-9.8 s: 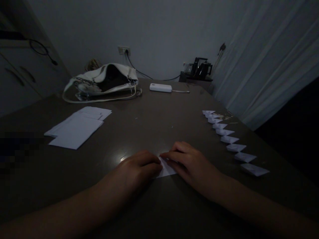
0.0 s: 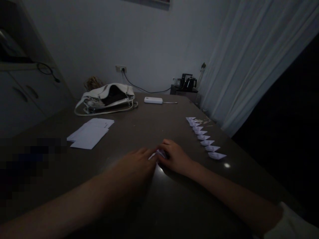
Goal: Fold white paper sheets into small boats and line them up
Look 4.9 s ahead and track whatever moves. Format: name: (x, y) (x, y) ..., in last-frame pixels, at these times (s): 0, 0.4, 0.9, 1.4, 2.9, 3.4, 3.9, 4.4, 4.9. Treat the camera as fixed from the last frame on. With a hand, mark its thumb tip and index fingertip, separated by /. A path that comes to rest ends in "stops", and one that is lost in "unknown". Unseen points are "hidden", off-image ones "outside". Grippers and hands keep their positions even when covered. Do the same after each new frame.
left hand: (152, 167)/(157, 158) (149, 163)/(155, 159) (150, 164)/(155, 162) (150, 164)/(156, 160) (148, 158)/(154, 156) stops
right hand: (157, 156)/(155, 153) (160, 152)/(159, 146) (159, 150)/(162, 148) (160, 157)/(158, 158) (161, 158)/(158, 159) (160, 159)/(157, 161) (160, 158)/(157, 160) (161, 158)/(158, 160) (163, 154)/(158, 157)

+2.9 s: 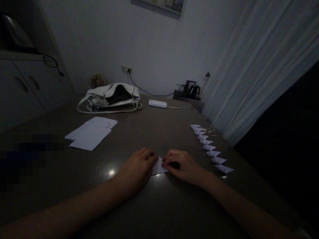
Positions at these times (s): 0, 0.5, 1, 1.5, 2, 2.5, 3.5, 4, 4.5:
left hand: (152, 165)/(158, 163) (153, 165)/(159, 163) (153, 166)/(159, 163) (154, 166)/(159, 163) (153, 165)/(159, 163) (154, 166)/(161, 161) (154, 166)/(161, 162) (153, 166)/(161, 160) (152, 162)/(152, 160)
right hand: (166, 166)/(163, 168) (165, 167)/(162, 169) (166, 166)/(162, 168) (166, 166)/(163, 169) (168, 162)/(163, 165) (175, 166)/(169, 169) (169, 165)/(168, 168) (169, 166)/(162, 167) (169, 168)/(160, 166)

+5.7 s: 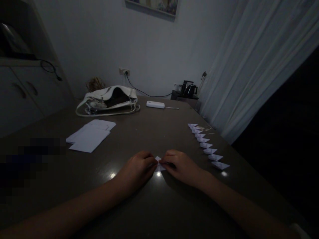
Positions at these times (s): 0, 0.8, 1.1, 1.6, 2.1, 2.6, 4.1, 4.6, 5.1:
folded white paper: (159, 164) (159, 163) (159, 164) (158, 164) (156, 166) (155, 167) (162, 171) (162, 174) (162, 178)
left hand: (155, 165)/(157, 165) (156, 164)/(157, 165) (157, 165)/(159, 160) (157, 167)/(159, 157) (154, 164)/(155, 163) (156, 162)/(155, 161) (159, 177)/(158, 177) (160, 180)/(161, 181) (154, 177)/(160, 177)
right hand: (164, 165)/(159, 166) (165, 165)/(159, 167) (166, 166)/(159, 169) (166, 169)/(160, 170) (164, 170)/(161, 170) (163, 171)/(160, 170) (166, 178)/(164, 173) (167, 181)/(165, 179) (164, 174)/(164, 175)

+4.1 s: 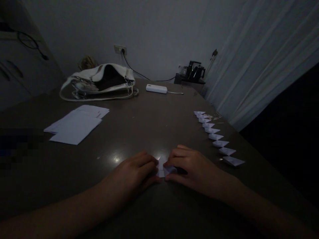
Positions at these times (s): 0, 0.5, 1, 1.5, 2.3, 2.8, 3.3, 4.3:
folded white paper: (163, 168) (163, 172) (163, 176) (162, 167) (161, 163) stops
left hand: (159, 176)/(158, 174) (160, 182)/(162, 180) (153, 175)/(161, 175) (153, 178)/(156, 172) (146, 177)/(147, 178) (145, 177)/(146, 178) (145, 178)/(147, 177) (144, 175)/(146, 174)
right hand: (168, 177)/(166, 171) (169, 181)/(166, 178) (166, 172)/(165, 172) (169, 164)/(166, 169) (176, 165)/(175, 171) (181, 165)/(174, 169) stops

